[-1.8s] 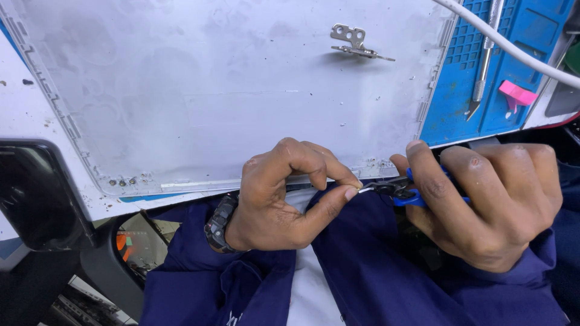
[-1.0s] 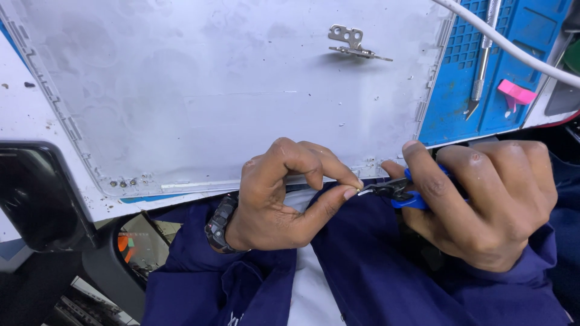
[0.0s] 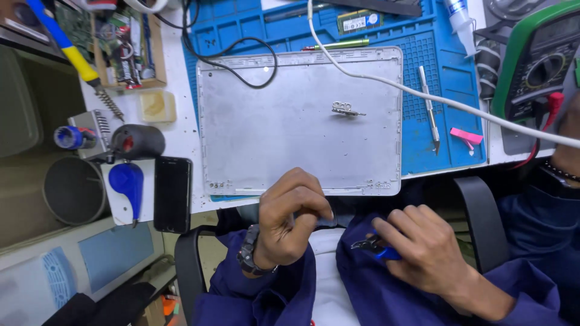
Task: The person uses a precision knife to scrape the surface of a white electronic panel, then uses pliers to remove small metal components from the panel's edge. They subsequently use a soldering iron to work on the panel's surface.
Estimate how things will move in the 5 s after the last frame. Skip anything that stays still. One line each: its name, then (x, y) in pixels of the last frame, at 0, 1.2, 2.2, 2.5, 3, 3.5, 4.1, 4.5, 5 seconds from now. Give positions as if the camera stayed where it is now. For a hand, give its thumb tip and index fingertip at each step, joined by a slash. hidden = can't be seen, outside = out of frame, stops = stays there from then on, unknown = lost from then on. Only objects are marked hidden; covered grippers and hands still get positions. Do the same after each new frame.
blue-handled cutting pliers: (379, 248) (380, 244) (386, 246) (376, 238) (372, 236) (374, 236) (374, 232) (394, 223) (423, 195)
left hand: (312, 208)/(328, 217) (285, 19)/outside (336, 172)/(322, 137) (233, 107)/(210, 91) (388, 178)/(366, 161) (158, 140)/(97, 128) (158, 146)/(129, 130) (288, 186)/(276, 167) (364, 172)/(371, 168)
right hand: (390, 248)/(379, 223) (403, 239)/(381, 218) (390, 251)/(376, 219) (380, 242)/(367, 210) (375, 241)/(368, 215) (377, 241)/(360, 205) (379, 236)/(358, 203) (394, 219)/(383, 186) (428, 198)/(421, 161)

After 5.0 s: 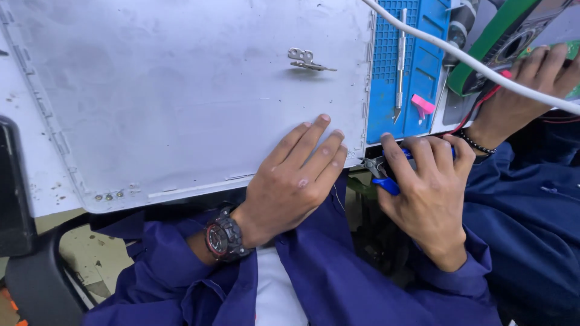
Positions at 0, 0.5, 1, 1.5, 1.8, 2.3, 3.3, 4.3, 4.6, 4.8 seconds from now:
blue-handled cutting pliers: (382, 175) (370, 172) (365, 176) (365, 175) (368, 173) (369, 176) (385, 169) (360, 171) (335, 153) (337, 155)
left hand: (337, 156)/(341, 149) (329, 161)/(335, 152) (328, 161)/(335, 151) (332, 164)/(339, 156) (330, 163)/(340, 153) (343, 169)/(341, 151) (347, 166)/(342, 144) (301, 153)/(302, 158) (300, 145)/(299, 138) (304, 143)/(303, 136)
right hand: (386, 177)/(385, 137) (376, 176)/(379, 142) (366, 189)/(386, 146) (368, 183)/(386, 177) (374, 187)/(389, 175) (373, 185)/(387, 168) (385, 177)/(396, 150) (360, 169)/(367, 132) (330, 154)/(334, 111) (331, 156)/(335, 115)

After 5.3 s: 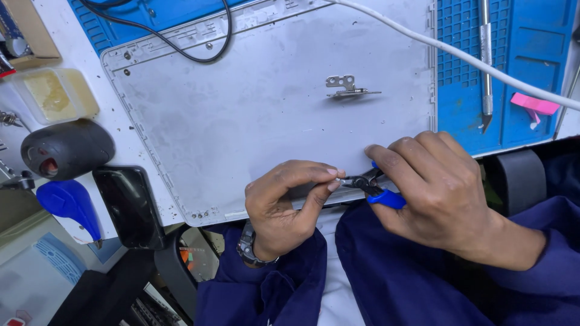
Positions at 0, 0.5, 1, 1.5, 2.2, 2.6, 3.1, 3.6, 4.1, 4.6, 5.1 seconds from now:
left hand: (335, 176)/(332, 177) (339, 183)/(321, 181) (338, 183)/(321, 184) (337, 182)/(324, 186) (338, 183)/(316, 187) (337, 184)/(314, 190) (334, 180)/(334, 177) (333, 180)/(333, 181) (332, 179)/(339, 179) (330, 182)/(340, 180) (331, 183)/(336, 184)
right hand: (365, 190)/(373, 150) (372, 184)/(377, 157) (374, 170)/(378, 160) (381, 172)/(380, 164) (379, 179)/(377, 165) (383, 184)/(377, 170) (376, 183)/(376, 161) (375, 182)/(374, 157) (373, 185)/(373, 158) (370, 186)/(373, 158) (369, 189)/(374, 158)

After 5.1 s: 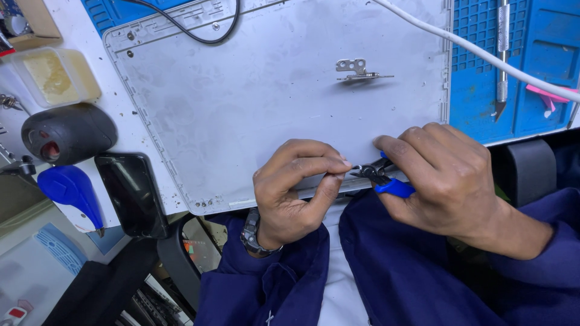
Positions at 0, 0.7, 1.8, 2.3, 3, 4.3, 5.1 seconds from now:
left hand: (339, 167)/(344, 168) (342, 165)/(326, 161) (341, 166)/(327, 170) (337, 166)/(334, 175) (341, 168)/(325, 180) (345, 172)/(327, 175) (344, 172)/(316, 173)
right hand: (376, 175)/(382, 143) (381, 172)/(382, 140) (387, 161)/(389, 154) (392, 171)/(389, 155) (382, 178)/(386, 158) (382, 174)/(395, 146) (391, 154)/(402, 154)

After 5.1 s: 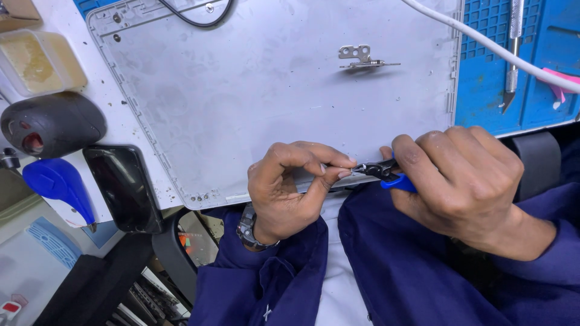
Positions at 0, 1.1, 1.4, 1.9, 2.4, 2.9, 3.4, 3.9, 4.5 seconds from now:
blue-handled cutting pliers: (389, 174) (390, 172) (390, 172) (390, 173) (389, 175) (560, 66) outside outside outside
left hand: (347, 167)/(318, 168) (348, 168)/(318, 164) (347, 166)/(315, 164) (345, 167)/(316, 167) (346, 168)/(318, 170) (301, 181)/(308, 184) (300, 179)/(311, 181) (320, 175)/(322, 178) (337, 177)/(337, 184)
right hand: (395, 148)/(406, 148) (394, 142)/(402, 136) (392, 143)/(402, 136) (391, 146)/(402, 141) (392, 164)/(399, 146) (495, 70)/outside outside (440, 129)/(444, 117) (436, 161)/(437, 132)

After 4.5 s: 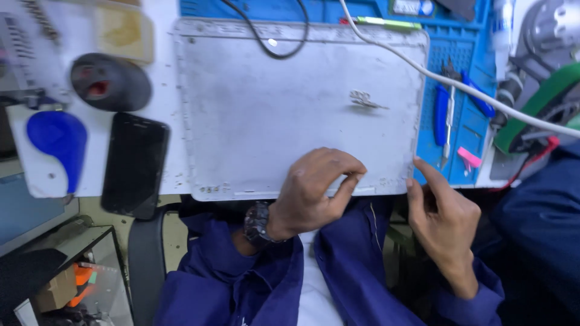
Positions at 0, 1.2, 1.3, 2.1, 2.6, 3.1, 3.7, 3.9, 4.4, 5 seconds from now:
blue and yellow soldering iron: hidden outside outside outside outside (506, 186) (492, 214) (463, 238) (452, 250) (448, 246)
left hand: (360, 170)/(364, 171) (316, 191)/(312, 191) (318, 194)/(313, 196) (347, 191)/(349, 187) (348, 176)/(369, 169) (342, 181)/(354, 185) (340, 171)/(339, 173) (342, 168)/(341, 169) (336, 152)/(339, 162) (333, 152)/(338, 161)
right hand: (411, 181)/(413, 162) outside outside outside outside (505, 192)/(480, 177) (468, 211)/(471, 200) (451, 230)/(458, 227) (442, 238)/(449, 238) (439, 235)/(446, 236)

